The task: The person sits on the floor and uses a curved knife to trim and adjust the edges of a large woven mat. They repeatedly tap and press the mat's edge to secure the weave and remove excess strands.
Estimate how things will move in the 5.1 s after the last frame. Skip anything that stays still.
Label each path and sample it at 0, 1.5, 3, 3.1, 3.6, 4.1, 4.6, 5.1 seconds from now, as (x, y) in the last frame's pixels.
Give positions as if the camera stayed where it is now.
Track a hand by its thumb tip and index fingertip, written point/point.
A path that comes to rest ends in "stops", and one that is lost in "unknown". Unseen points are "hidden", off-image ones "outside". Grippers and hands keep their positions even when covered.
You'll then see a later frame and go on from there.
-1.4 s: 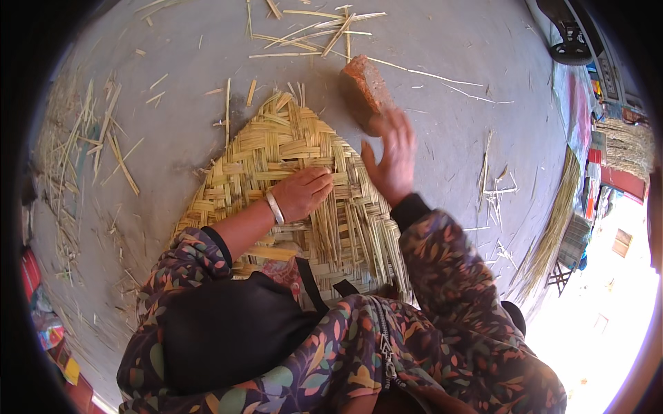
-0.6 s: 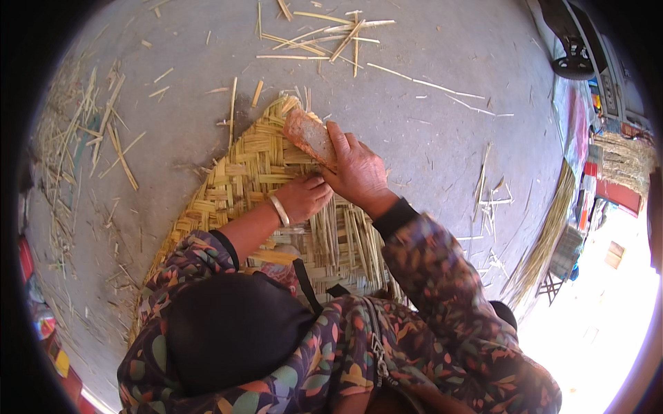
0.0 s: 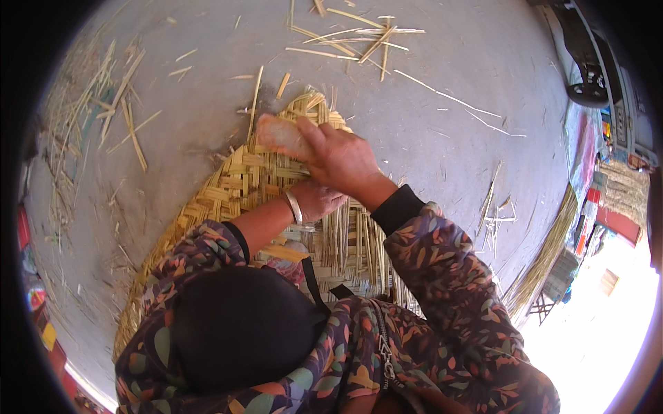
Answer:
reddish brick: (286, 139) (234, 85) (373, 149) (384, 155) (388, 212) (385, 215) (379, 215) (377, 204)
left hand: (337, 201)/(346, 192) (343, 202)/(349, 192) (329, 198)/(340, 189) (329, 196)/(339, 189) (324, 207)/(339, 197) (320, 211)/(334, 203) outside outside
right hand: (306, 154)/(298, 113) (277, 140)/(275, 59) (369, 180)/(397, 143) (381, 186)/(409, 147) (396, 237)/(401, 215) (394, 241)/(399, 218) (385, 239)/(391, 215) (384, 227)/(391, 210)

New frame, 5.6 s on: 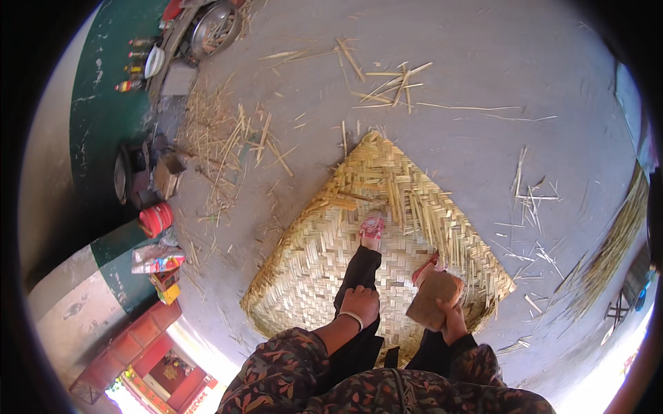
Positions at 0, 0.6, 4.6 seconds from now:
reddish brick: (433, 300) (445, 333) hidden
left hand: (376, 304)/(371, 301) (367, 292)/(360, 281) outside
right hand: (440, 301)/(441, 291) (449, 338)/(452, 328) unknown

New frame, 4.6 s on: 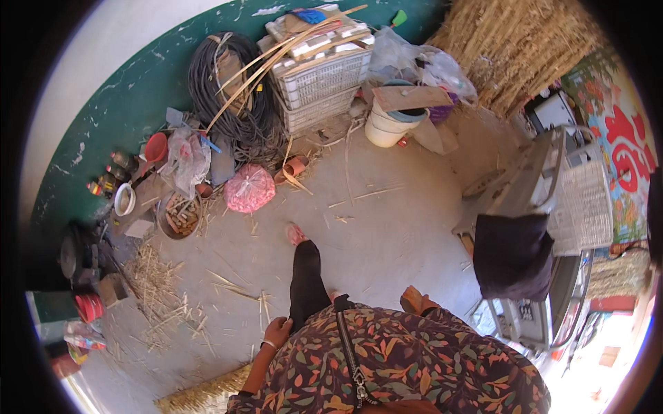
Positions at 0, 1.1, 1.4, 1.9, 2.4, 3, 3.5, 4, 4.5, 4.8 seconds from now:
reddish brick: hidden (328, 161) (320, 159) (306, 147) (307, 139) (307, 139) (307, 139) (307, 139) hidden hidden
curved knife: hidden hidden hidden hidden (274, 54) (268, 57) (263, 60) (236, 68) (143, 107) (151, 162)
left hand: (290, 322)/(284, 320) (330, 226)/(298, 237) (342, 227)/(312, 240) (343, 232)/(313, 244) (331, 230)/(303, 245) (331, 245)/(329, 260) (361, 247)/(366, 261) (353, 250)/(358, 261) (325, 305)/(332, 311) (318, 317)/(328, 320)

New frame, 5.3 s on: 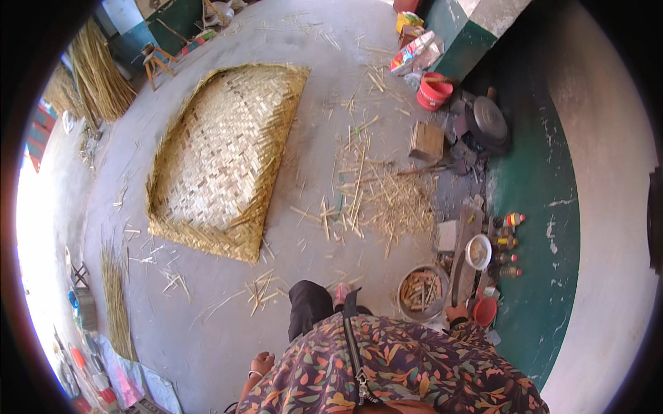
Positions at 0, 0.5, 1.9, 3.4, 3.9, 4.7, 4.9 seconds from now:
curved knife: (455, 290) (400, 183) (291, 72) (269, 181) stops
left hand: (269, 355)/(267, 355) (274, 260)/(270, 266) (282, 185)/(285, 196) (260, 208)/(259, 223) (255, 214)/(253, 224) stops
right hand: (447, 307)/(451, 309) (416, 213)/(421, 209) (316, 69)/(311, 68) (280, 163)/(276, 173) (277, 167)/(273, 178) stops

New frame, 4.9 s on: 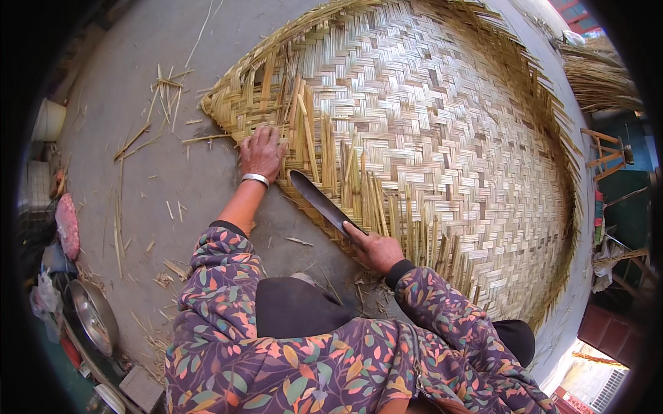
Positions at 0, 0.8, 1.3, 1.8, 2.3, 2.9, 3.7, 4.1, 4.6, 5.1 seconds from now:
curved knife: (326, 205) (324, 205) (386, 132) (367, 94) stops
left hand: (283, 145)/(275, 129) (275, 131)/(274, 125) (277, 130)/(274, 126) (275, 125)/(270, 123) (271, 120)/(266, 120) (271, 131)/(272, 126) (267, 101)/(264, 101) (270, 106)/(271, 104) (262, 122)/(257, 109) (258, 110)/(255, 97)
right hand: (358, 248)/(347, 223) (355, 248)/(348, 219) (388, 173)/(399, 150) (314, 87)/(331, 80) (276, 86)/(284, 87) (276, 89)/(288, 88) (279, 90)/(280, 87) (276, 91)/(281, 87) (285, 98)/(291, 98) (277, 100)/(280, 100)

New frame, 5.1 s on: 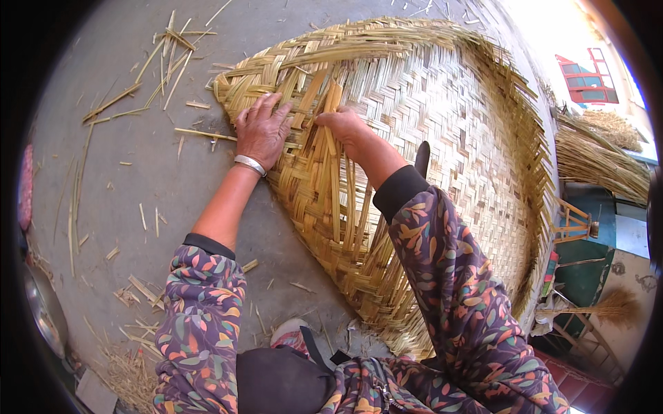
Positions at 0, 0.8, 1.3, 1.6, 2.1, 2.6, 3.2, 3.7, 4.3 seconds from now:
left hand: (288, 121)/(288, 103) (293, 122)/(291, 109) (295, 122)/(290, 107) (297, 148)/(278, 101) (292, 152)/(281, 110) (290, 149)/(289, 121) (291, 149)/(291, 125) (292, 149)/(292, 128) (301, 170)/(293, 140)
right hand: (316, 118)/(316, 117) (317, 120)/(308, 114) (315, 119)/(310, 114) (303, 118)/(307, 112) (300, 116)/(300, 111) (312, 109)/(320, 113) (314, 117)/(324, 114) (306, 116)/(306, 115) (301, 112)/(315, 116)

